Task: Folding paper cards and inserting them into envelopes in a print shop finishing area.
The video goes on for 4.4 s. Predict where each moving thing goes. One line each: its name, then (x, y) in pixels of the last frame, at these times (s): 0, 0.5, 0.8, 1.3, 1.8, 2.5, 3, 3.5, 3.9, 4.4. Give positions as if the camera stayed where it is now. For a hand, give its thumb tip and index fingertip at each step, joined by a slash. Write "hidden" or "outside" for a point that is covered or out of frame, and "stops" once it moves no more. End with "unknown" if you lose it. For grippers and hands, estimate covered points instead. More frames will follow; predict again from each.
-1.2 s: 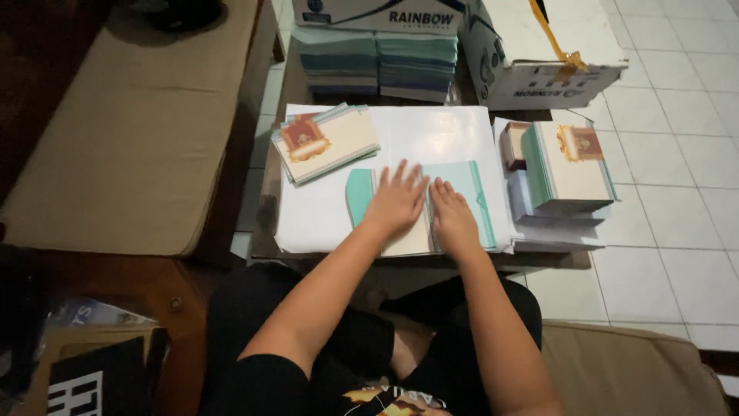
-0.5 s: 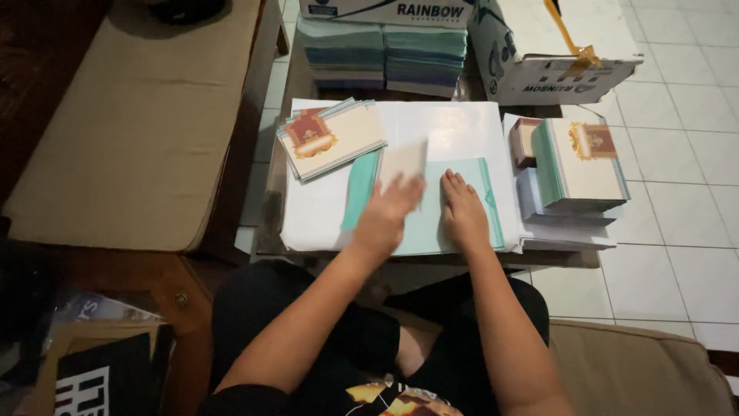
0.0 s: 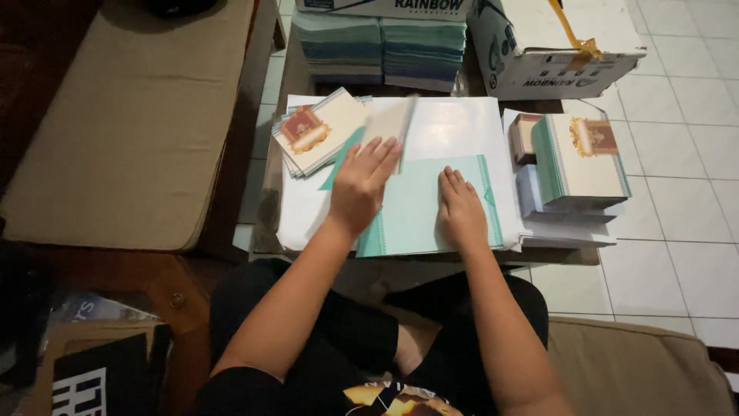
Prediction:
cream and teal printed card: (376, 139) (425, 191) (444, 205) (404, 204) (392, 206) (395, 204) (392, 205) (397, 202) (390, 207) (390, 207)
left hand: (387, 165)/(402, 147) (409, 221)/(410, 233) (376, 193)/(370, 185) (341, 169)/(338, 138) (416, 202)/(411, 179) (408, 195)/(405, 168) (391, 193)/(398, 175) (410, 200)/(424, 191) (400, 199)/(422, 179) (405, 198)/(409, 175)
right hand: (446, 201)/(440, 175) (453, 204)/(449, 198) (488, 179)/(457, 191) (444, 203)/(449, 181) (427, 229)/(415, 204) (431, 231)/(418, 202) (424, 231)/(420, 202) (439, 219)/(448, 193) (425, 224)/(416, 211) (424, 223)/(414, 200)

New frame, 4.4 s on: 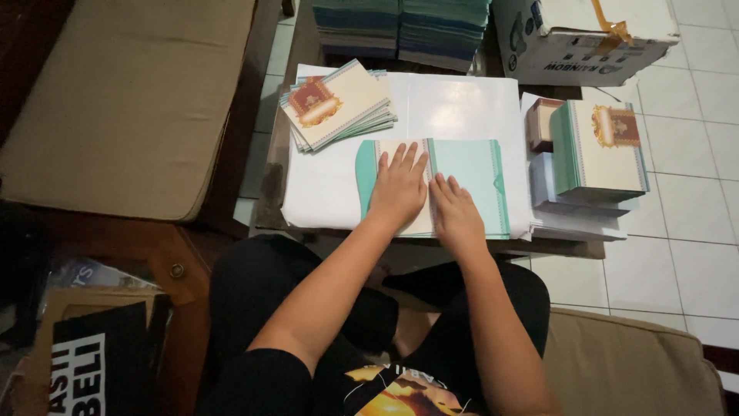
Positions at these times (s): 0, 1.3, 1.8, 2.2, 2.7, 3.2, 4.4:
cream and teal printed card: (404, 187) (403, 206) (336, 88) (335, 105) stops
cream and teal printed card: hidden (435, 189) (435, 189) (435, 189) (436, 189) (432, 181) (406, 188)
left hand: (421, 178)/(426, 156) (420, 282)/(435, 214) (310, 93)/(276, 88) (421, 174)/(425, 158) (451, 209)/(447, 175) (425, 177)/(435, 174) (426, 190)/(425, 162)
right hand: (438, 206)/(429, 181) (455, 200)/(449, 177) (455, 203)/(447, 180) (454, 202)/(446, 178) (494, 209)/(509, 197) (442, 226)/(438, 197) (439, 184)/(430, 159)

